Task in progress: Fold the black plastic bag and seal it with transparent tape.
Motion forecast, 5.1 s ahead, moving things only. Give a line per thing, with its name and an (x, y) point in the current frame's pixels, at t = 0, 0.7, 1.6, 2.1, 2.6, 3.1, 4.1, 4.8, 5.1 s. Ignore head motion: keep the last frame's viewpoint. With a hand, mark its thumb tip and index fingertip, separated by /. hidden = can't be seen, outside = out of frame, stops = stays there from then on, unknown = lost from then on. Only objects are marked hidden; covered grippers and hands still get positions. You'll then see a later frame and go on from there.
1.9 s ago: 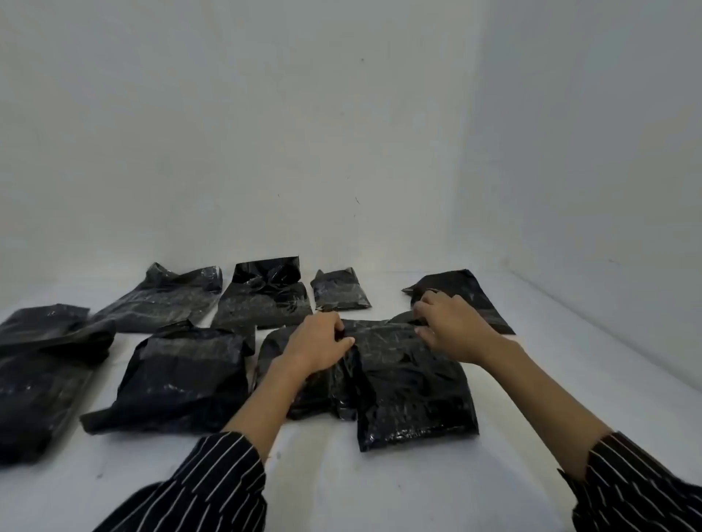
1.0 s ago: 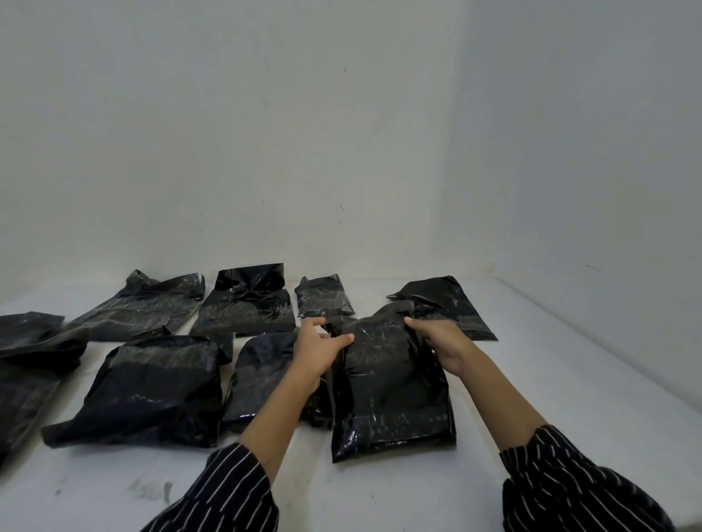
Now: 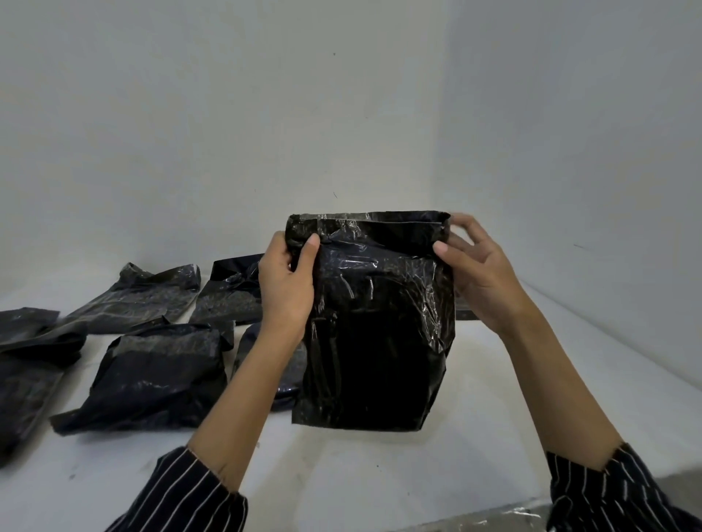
black plastic bag: (373, 320) (363, 341) (365, 315) (327, 286) (322, 287) (343, 299) (408, 328) (426, 380) (427, 382)
left hand: (312, 234)/(314, 243) (289, 242)/(291, 274) (336, 285)/(344, 304) (299, 263)/(303, 275) (295, 261)/(293, 268) (317, 273)/(309, 281) (369, 260)/(367, 277) (379, 310)/(380, 319) (366, 303)/(369, 313)
right hand: (431, 247)/(432, 216) (426, 227)/(419, 233) (422, 273)/(424, 283) (389, 338)/(390, 336) (399, 315)/(391, 320) (419, 323)/(429, 322) (438, 294)/(430, 297) (429, 323)/(431, 333) (425, 302)/(428, 306)

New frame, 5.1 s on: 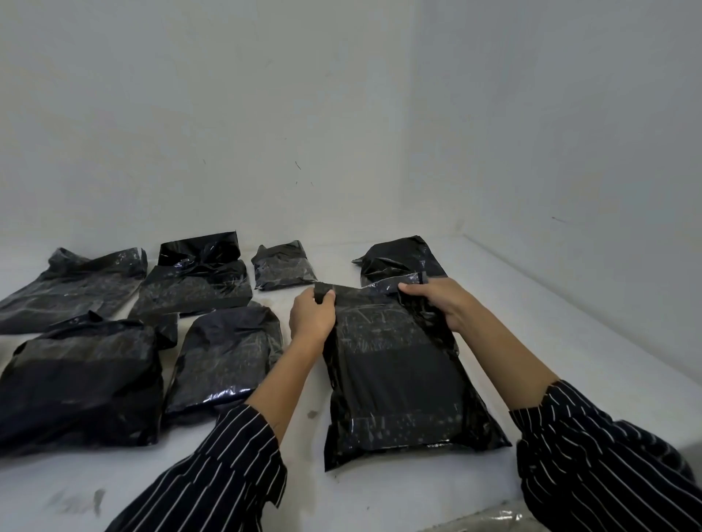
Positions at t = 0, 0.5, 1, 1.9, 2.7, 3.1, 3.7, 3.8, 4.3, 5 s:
black plastic bag: (397, 371) (392, 372) (394, 382) (392, 389) (397, 378) (395, 387) (382, 355) (375, 353) (390, 349) (402, 359)
left hand: (330, 287)/(334, 298) (330, 287)/(336, 301) (343, 316)/(319, 290) (330, 322)/(330, 319) (340, 325)/(334, 319) (339, 332)/(333, 331) (339, 346)/(318, 342) (359, 358)/(333, 369) (334, 352)/(345, 327) (350, 398)/(354, 383)
right hand: (394, 285)/(399, 289) (399, 284)/(399, 292) (401, 289)/(404, 273) (398, 316)/(405, 316) (405, 313)/(404, 306) (405, 329)/(406, 320) (365, 402)/(363, 371) (384, 407)/(369, 378) (332, 441)/(368, 392) (467, 391)/(471, 392)

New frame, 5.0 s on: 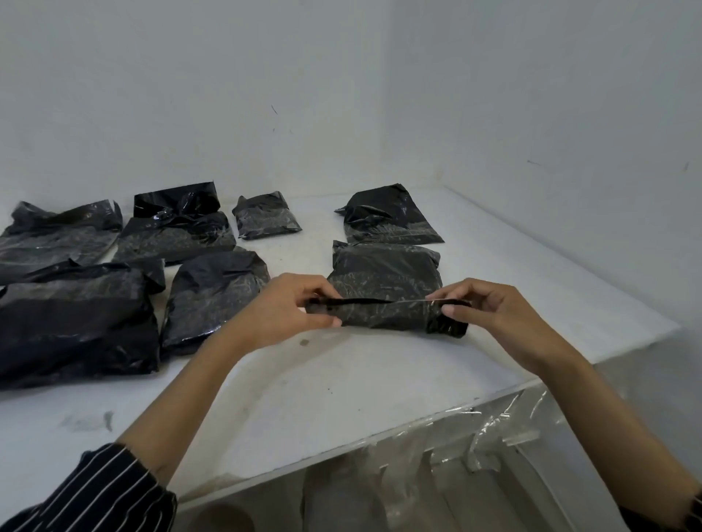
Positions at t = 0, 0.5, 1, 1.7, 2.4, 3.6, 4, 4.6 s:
strip of transparent tape: hidden hidden hidden hidden hidden (388, 486) (377, 484) outside
left hand: (339, 323)/(342, 310) (343, 270)/(334, 299) (340, 269)/(326, 293) (372, 271)/(367, 273) (388, 281)/(385, 282) (384, 303)/(386, 294) stops
right hand: (445, 312)/(448, 312) (455, 271)/(454, 288) (450, 270)/(454, 292) (439, 282)/(448, 301) (407, 285)/(417, 288) (376, 471)/(374, 465) (374, 480)/(384, 506) (389, 471)/(398, 510)

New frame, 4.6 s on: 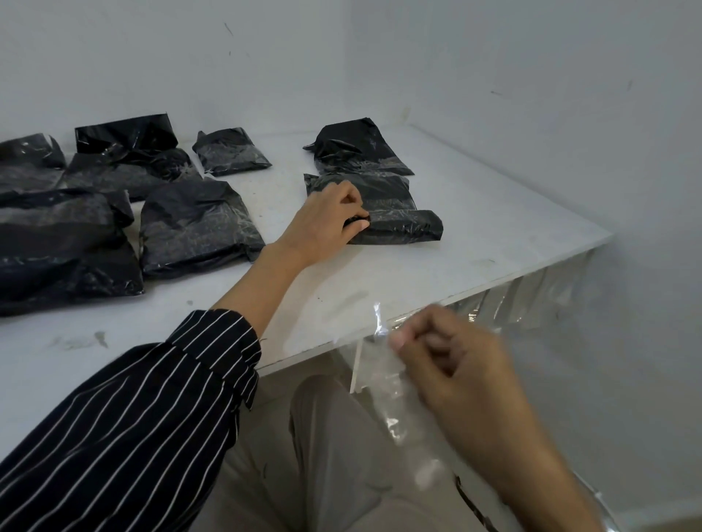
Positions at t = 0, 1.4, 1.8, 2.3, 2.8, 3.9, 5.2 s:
strip of transparent tape: (397, 395) (361, 189) (369, 194) (370, 202) (365, 205) (361, 208) (377, 204)
left hand: (364, 221)/(364, 215) (341, 184)/(340, 205) (341, 190)/(331, 210) (346, 194)/(333, 210) (338, 201)/(328, 209) (339, 194)/(323, 216) (385, 215)/(372, 197)
right hand: (386, 335)/(397, 360) (399, 194)/(376, 181) (401, 193)/(407, 192) (392, 196)/(409, 199) (382, 194)/(401, 200) (383, 191)/(397, 189) (404, 192)/(402, 190)

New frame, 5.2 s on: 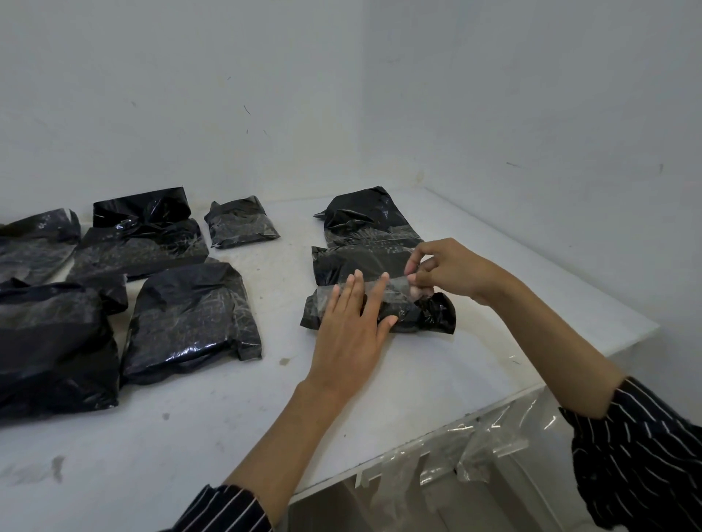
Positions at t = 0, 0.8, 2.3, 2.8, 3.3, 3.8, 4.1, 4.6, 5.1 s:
strip of transparent tape: (384, 292) (365, 281) (365, 269) (376, 280) (378, 289) (380, 295) (377, 291) (366, 291) (373, 288)
left hand: (392, 309)/(379, 282) (426, 317)/(422, 339) (416, 295)/(335, 255) (401, 296)/(348, 262) (407, 304)/(360, 262) (419, 314)/(356, 263) (381, 299)/(361, 261) (365, 302)/(314, 301) (353, 274)/(326, 270)
right hand: (414, 279)/(411, 276) (408, 275)/(405, 273) (375, 235)/(379, 235) (398, 270)/(405, 261) (403, 290)/(413, 284) (409, 288)/(441, 286) (396, 287)/(392, 273) (387, 298)/(411, 299) (392, 272)/(411, 285)

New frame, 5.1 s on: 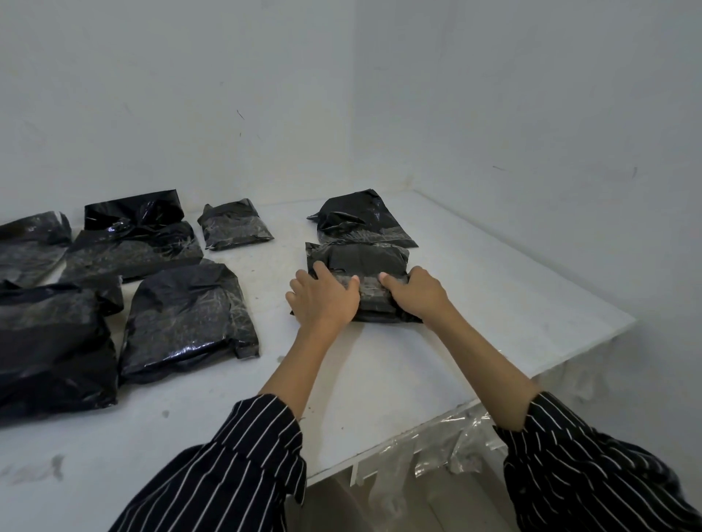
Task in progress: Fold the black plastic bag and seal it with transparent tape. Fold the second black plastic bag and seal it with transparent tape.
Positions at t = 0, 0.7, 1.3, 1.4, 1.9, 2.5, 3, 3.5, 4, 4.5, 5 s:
black plastic bag: (360, 281) (339, 262) (383, 332) (383, 339) (384, 327) (411, 201) (433, 181) (416, 198) stops
strip of transparent tape: (366, 287) (327, 263) (360, 291) (359, 292) (358, 291) (392, 164) (416, 158) (401, 181) stops
black plastic bag: (360, 220) (360, 220) (360, 220) (360, 220) (360, 220) (360, 220) (360, 220) (360, 220) (360, 220) (373, 169) (413, 169)
left hand: (347, 274)/(320, 270) (346, 259)/(307, 270) (352, 280)/(338, 260) (363, 303)/(348, 273) (360, 310)/(325, 270) (393, 196)/(354, 161) (384, 235)/(368, 203) (364, 244)/(352, 227) (364, 244)/(352, 227) (362, 255)/(354, 234) (363, 264)/(324, 224)
right hand: (384, 272)/(403, 284) (365, 280)/(367, 294) (371, 286)/(382, 273) (362, 297)/(355, 276) (379, 291)/(394, 296) (459, 188)/(451, 199) (457, 185)/(455, 190) (421, 189)/(434, 207) (402, 211)/(418, 202) (380, 209)/(388, 214) (386, 218)/(386, 216)

